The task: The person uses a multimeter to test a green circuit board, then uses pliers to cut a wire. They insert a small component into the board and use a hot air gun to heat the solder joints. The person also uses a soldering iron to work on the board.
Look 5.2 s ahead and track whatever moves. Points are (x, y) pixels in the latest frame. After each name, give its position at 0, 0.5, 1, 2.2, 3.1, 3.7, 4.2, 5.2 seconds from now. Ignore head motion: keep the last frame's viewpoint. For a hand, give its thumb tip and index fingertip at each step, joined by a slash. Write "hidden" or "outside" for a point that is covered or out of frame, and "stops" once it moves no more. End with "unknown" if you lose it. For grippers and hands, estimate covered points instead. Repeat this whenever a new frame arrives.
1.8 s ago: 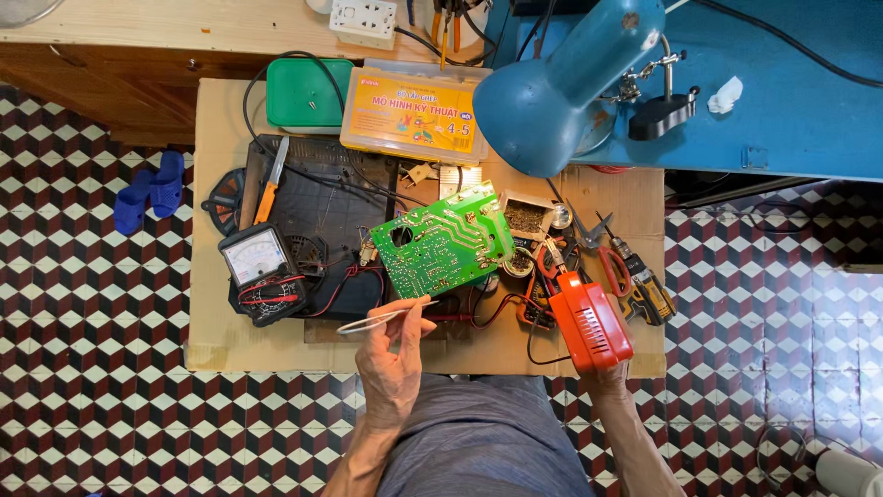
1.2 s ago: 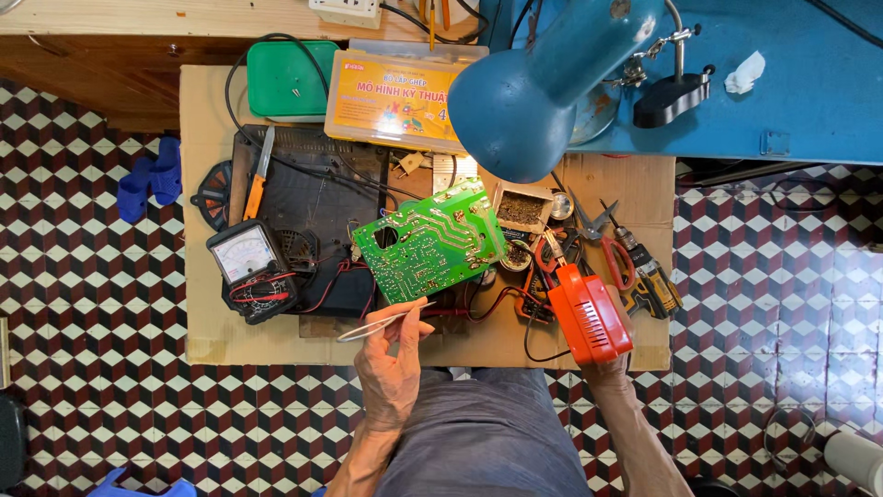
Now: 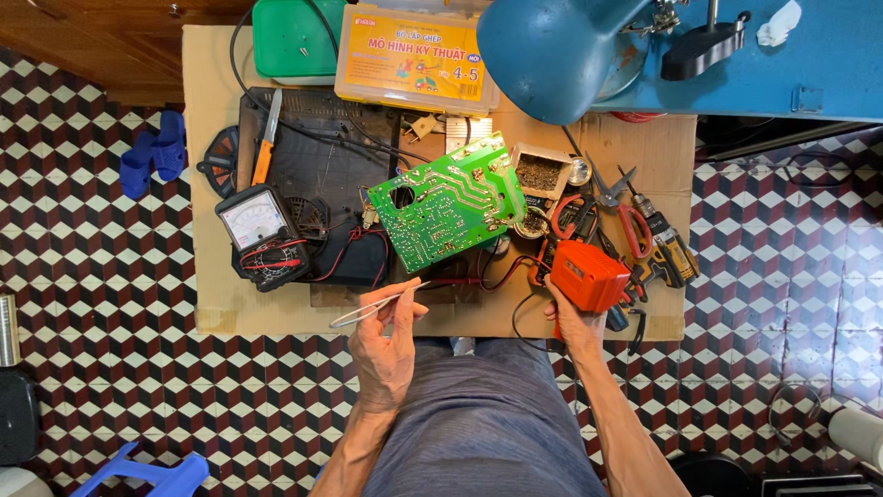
red-orange soldering gun: (588, 277) (600, 292) (620, 296) (538, 373) (505, 352) (498, 345) (503, 348) (523, 370)
looped white wire: (374, 308) (368, 298) (367, 265) (375, 216) (374, 211) (383, 211) (379, 202) (347, 170)
green circuit board: (448, 204) (448, 204) (448, 204) (448, 204) (448, 204) (448, 204) (448, 204) (431, 212)
left hand: (410, 297)/(409, 283) (404, 288)/(406, 275) (407, 267)/(412, 253) (404, 240)/(410, 229) (402, 233)/(406, 222) (406, 228)/(409, 217) (405, 219)/(409, 211) (359, 197)/(367, 202)
right hand: (548, 282)/(558, 276) (557, 291)/(565, 281) (571, 313)/(554, 300) (485, 373)/(485, 356) (451, 347)/(461, 331) (446, 342)/(454, 327) (450, 343)/(459, 328) (465, 357)/(478, 341)

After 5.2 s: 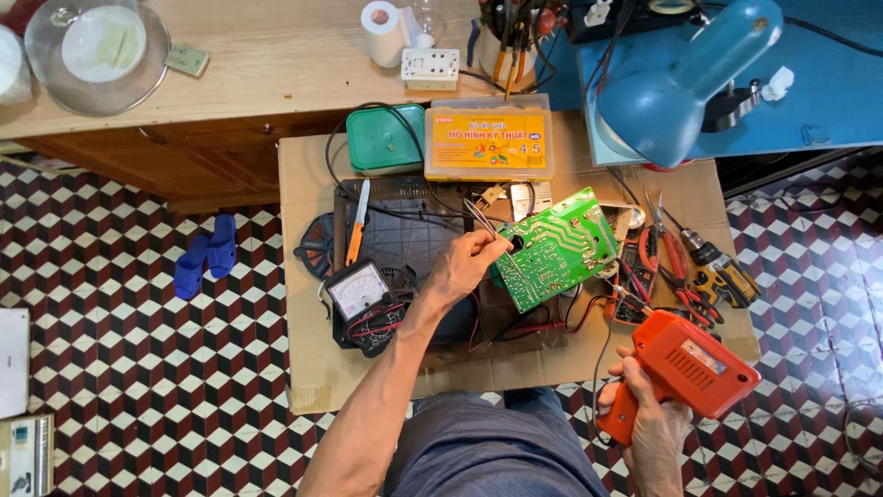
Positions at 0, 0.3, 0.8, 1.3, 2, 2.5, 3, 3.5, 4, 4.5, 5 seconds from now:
red-orange soldering gun: (686, 364) (684, 368) (719, 353) (728, 288) (685, 274) (673, 275) (670, 272) (665, 273) stops
looped white wire: (486, 224) (479, 229) (456, 265) (477, 307) (502, 284) (516, 280) (520, 282) (515, 289) (532, 289) stops
green circuit board: (555, 250) (553, 247) (521, 243) stops
left hand: (503, 243)/(500, 248) (498, 247)/(507, 247) (479, 270)/(485, 262) (496, 304)/(497, 292) (528, 279)/(524, 271) (546, 276)/(536, 271) (551, 273)/(540, 269) (545, 276)/(537, 275) (556, 277)/(550, 273) stops
right hand: (631, 362)/(628, 350) (631, 364)/(626, 349) (662, 355)/(656, 340) (688, 316)/(675, 304) (653, 311)/(648, 308) (643, 309)/(638, 304) (642, 306)/(637, 302) (638, 306)/(641, 313) stops

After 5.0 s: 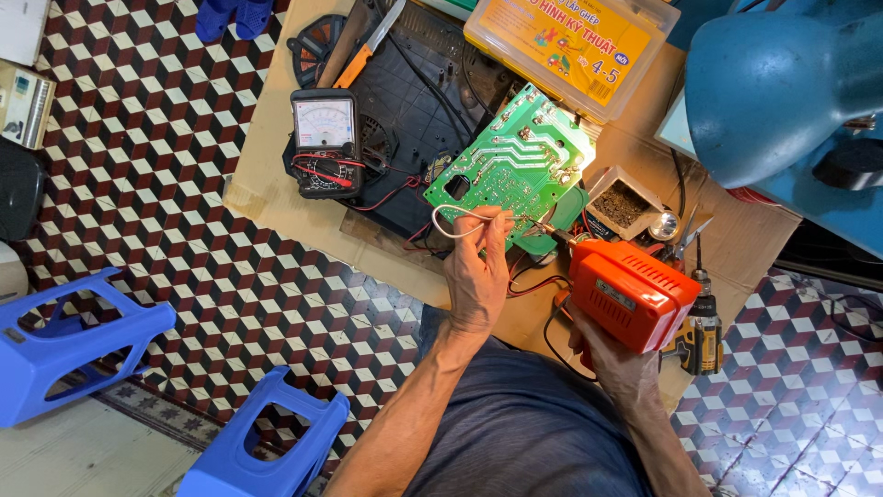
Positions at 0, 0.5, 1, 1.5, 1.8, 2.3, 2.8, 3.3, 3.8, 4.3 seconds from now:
red-orange soldering gun: (629, 295) (628, 294) (626, 291) (627, 293) (626, 292) (620, 293) (652, 313) (646, 314) (638, 311) (632, 308)
looped white wire: (465, 220) (468, 218) (467, 220) (473, 221) (483, 223) (511, 227) (532, 227) (527, 222) (521, 227) (503, 224)
left hand: (500, 222)/(496, 214) (501, 222)/(498, 214) (500, 224)/(497, 216) (504, 224)/(502, 216) (509, 225)/(504, 214) (520, 228)/(519, 208) (527, 230)/(534, 205) (523, 231)/(527, 213) (523, 229)/(527, 210) (511, 221)/(516, 203)
right hand: (574, 308)/(575, 320) (572, 307)/(572, 318) (571, 305)/(570, 311) (571, 305)/(572, 318) (570, 305)/(572, 318) (567, 309)/(569, 320) (591, 322)/(591, 317) (585, 325)/(586, 323) (581, 324)/(580, 319) (575, 320)/(574, 315)

